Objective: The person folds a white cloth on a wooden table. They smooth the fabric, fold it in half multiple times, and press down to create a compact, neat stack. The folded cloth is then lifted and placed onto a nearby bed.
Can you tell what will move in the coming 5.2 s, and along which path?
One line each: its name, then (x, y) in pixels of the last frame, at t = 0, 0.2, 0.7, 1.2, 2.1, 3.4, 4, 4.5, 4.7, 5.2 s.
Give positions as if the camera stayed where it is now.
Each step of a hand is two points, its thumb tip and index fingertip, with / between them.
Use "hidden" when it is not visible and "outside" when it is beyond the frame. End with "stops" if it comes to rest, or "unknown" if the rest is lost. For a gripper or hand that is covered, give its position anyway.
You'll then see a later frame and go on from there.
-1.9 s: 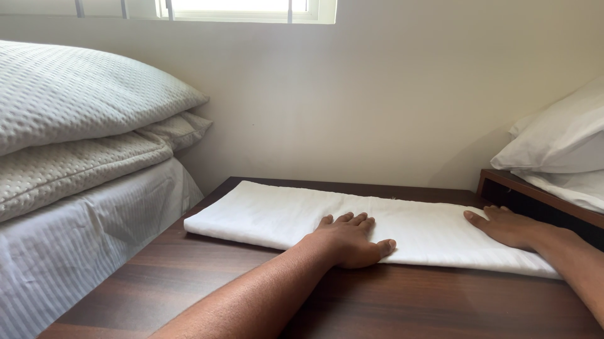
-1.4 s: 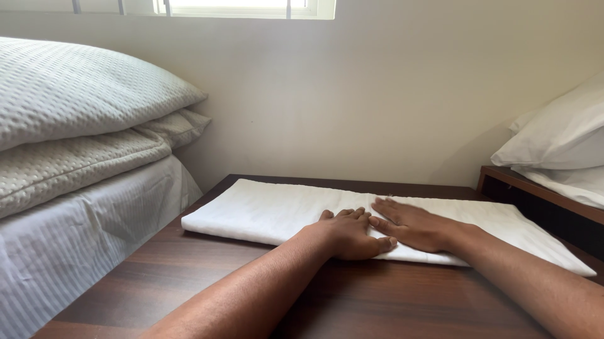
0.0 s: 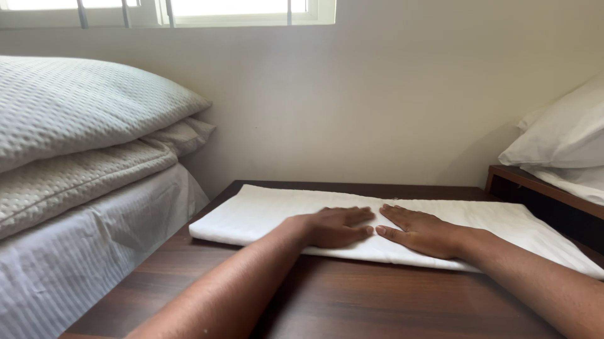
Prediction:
left hand: (374, 230)/(374, 215) (341, 217)/(338, 202) (268, 199)/(254, 187) (393, 233)/(384, 221) (232, 208)/(213, 192) (214, 205)/(218, 191) (295, 223)/(295, 209) (269, 219)/(270, 205) (264, 220)/(268, 206) (269, 222)/(220, 207)

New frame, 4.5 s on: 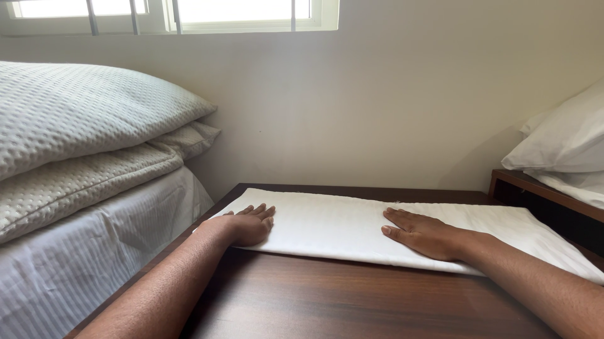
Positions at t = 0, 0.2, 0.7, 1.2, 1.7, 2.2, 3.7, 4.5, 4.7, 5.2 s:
white cloth: (377, 228) (377, 228) (377, 228) (376, 226) (375, 228) (373, 227) (358, 229) (355, 228) (340, 225) (338, 226)
left hand: (272, 222)/(273, 208) (266, 224)/(271, 210) (271, 225)/(224, 210) (249, 216)/(224, 206) (220, 223)/(218, 221) (206, 215)/(208, 213) (193, 220)/(195, 214) (190, 215)/(192, 210) (179, 211)/(181, 209) (183, 214)/(171, 210)
right hand: (387, 229)/(391, 211) (386, 230)/(390, 212) (388, 230)/(391, 211) (389, 228)/(391, 210) (389, 230)/(391, 211) (384, 228)/(388, 207) (443, 211)/(465, 190) (434, 229)/(457, 211) (416, 223)/(439, 209) (423, 225)/(439, 211)

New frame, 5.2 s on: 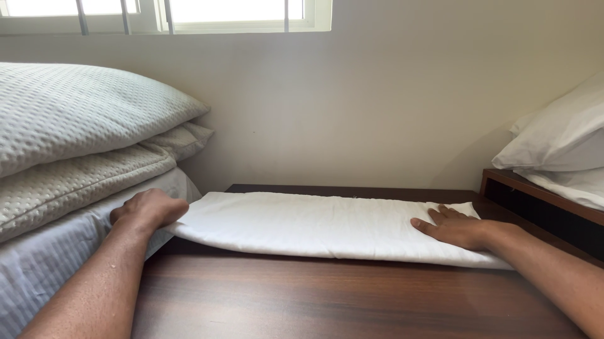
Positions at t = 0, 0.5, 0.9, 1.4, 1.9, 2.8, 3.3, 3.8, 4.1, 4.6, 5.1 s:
white cloth: (334, 225) (332, 227) (368, 213) (410, 224) (422, 223) (418, 222) (420, 223) (411, 222) stops
left hand: (177, 213)/(164, 209) (217, 166)/(215, 157) (398, 178)/(399, 167) (448, 257)/(413, 200) (395, 258)/(377, 227) (355, 263)/(373, 234) (324, 258)/(361, 233) (352, 227)/(364, 198) (363, 236)/(369, 222) (375, 252)/(366, 228) (373, 228)/(362, 229)
right hand: (418, 224)/(433, 210) (411, 220)/(427, 205) (441, 162)/(416, 198) (431, 189)/(421, 196) (460, 208)/(457, 218) (474, 222)/(475, 229) (475, 222)/(476, 229) (469, 211)/(477, 210) (378, 224)/(392, 192) (375, 239)/(382, 220) (369, 240)/(366, 217)

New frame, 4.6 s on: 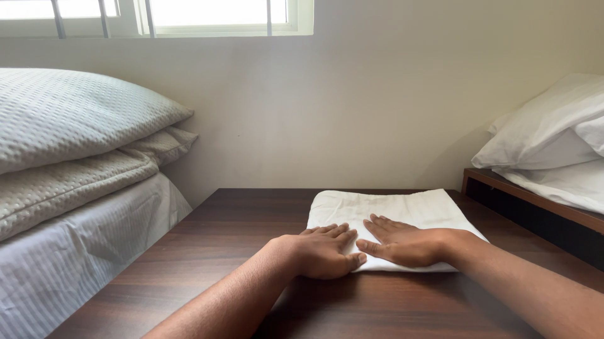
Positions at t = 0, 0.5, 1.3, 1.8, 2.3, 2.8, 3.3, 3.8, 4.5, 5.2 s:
white cloth: (394, 226) (394, 226) (394, 226) (389, 240) (385, 242) (387, 240) (383, 240) (376, 234) (361, 224) (361, 224)
left hand: (362, 256)/(353, 231) (359, 231)/(349, 232) (369, 246)/(348, 223) (357, 229)/(335, 216) (356, 240)/(343, 217) (358, 245)/(330, 214) (356, 238)/(333, 212) (348, 234)/(323, 210) (373, 240)/(362, 216) (374, 251)/(368, 234)
right hand: (362, 243)/(369, 221) (356, 243)/(353, 219) (414, 219)/(433, 204) (407, 230)/(409, 200) (397, 218)/(413, 204) (404, 207)/(411, 184) (395, 218)/(408, 203) (397, 218)/(412, 204) (376, 224)/(393, 208) (370, 245)/(376, 222)

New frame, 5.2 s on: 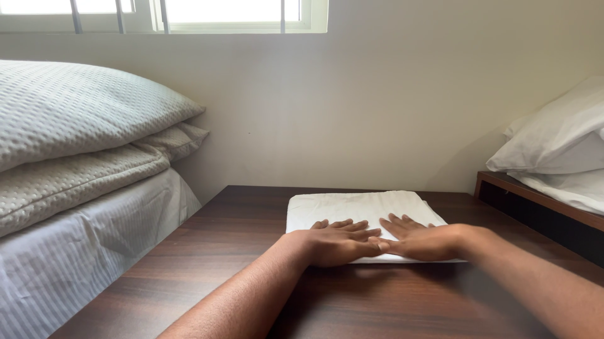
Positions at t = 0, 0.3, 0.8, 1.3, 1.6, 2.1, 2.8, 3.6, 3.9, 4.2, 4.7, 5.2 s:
white cloth: (368, 224) (368, 224) (368, 224) (368, 223) (368, 224) (356, 224) (355, 224) (360, 225) (359, 223) (357, 223) (376, 222) (380, 222)
left hand: (382, 251)/(376, 234) (346, 233)/(336, 216) (319, 223)/(301, 208) (289, 224)/(287, 222) (292, 229)/(288, 223) (271, 223)/(273, 219) (272, 226)/(275, 223) (287, 213)/(289, 217) (289, 196)/(292, 195) (317, 184)/(327, 180) (396, 234)/(403, 228) (391, 250)/(400, 223)
right hand: (378, 245)/(384, 223) (408, 250)/(414, 220) (431, 222)/(434, 217) (419, 224)/(423, 206) (402, 234)/(400, 213) (363, 227)/(388, 224) (334, 242)/(349, 207) (387, 228)/(402, 209) (383, 226)/(400, 209) (371, 226)/(393, 212) (390, 242)/(389, 242) (391, 241)/(390, 241)

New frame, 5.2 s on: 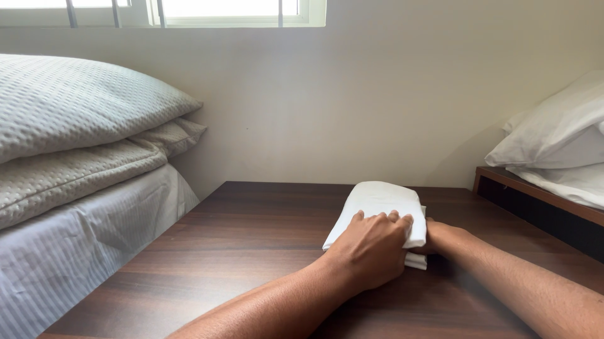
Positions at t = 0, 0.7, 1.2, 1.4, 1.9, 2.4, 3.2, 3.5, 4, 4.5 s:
left hand: (389, 246)/(397, 219) (415, 245)/(398, 206) (421, 251)/(406, 209) (430, 263)/(408, 220) (430, 266)/(413, 238) (416, 265)/(396, 264) (434, 272)/(417, 232) (421, 269)/(416, 238) (322, 230)/(359, 232) (363, 226)/(360, 200)
right hand: (389, 238)/(388, 237) (384, 242)/(380, 224) (403, 213)/(397, 217) (408, 210)/(402, 212) (398, 197)/(401, 208) (414, 193)/(414, 203) (397, 193)/(400, 177) (382, 213)/(380, 199) (382, 217)/(408, 224) (366, 222)/(364, 203)

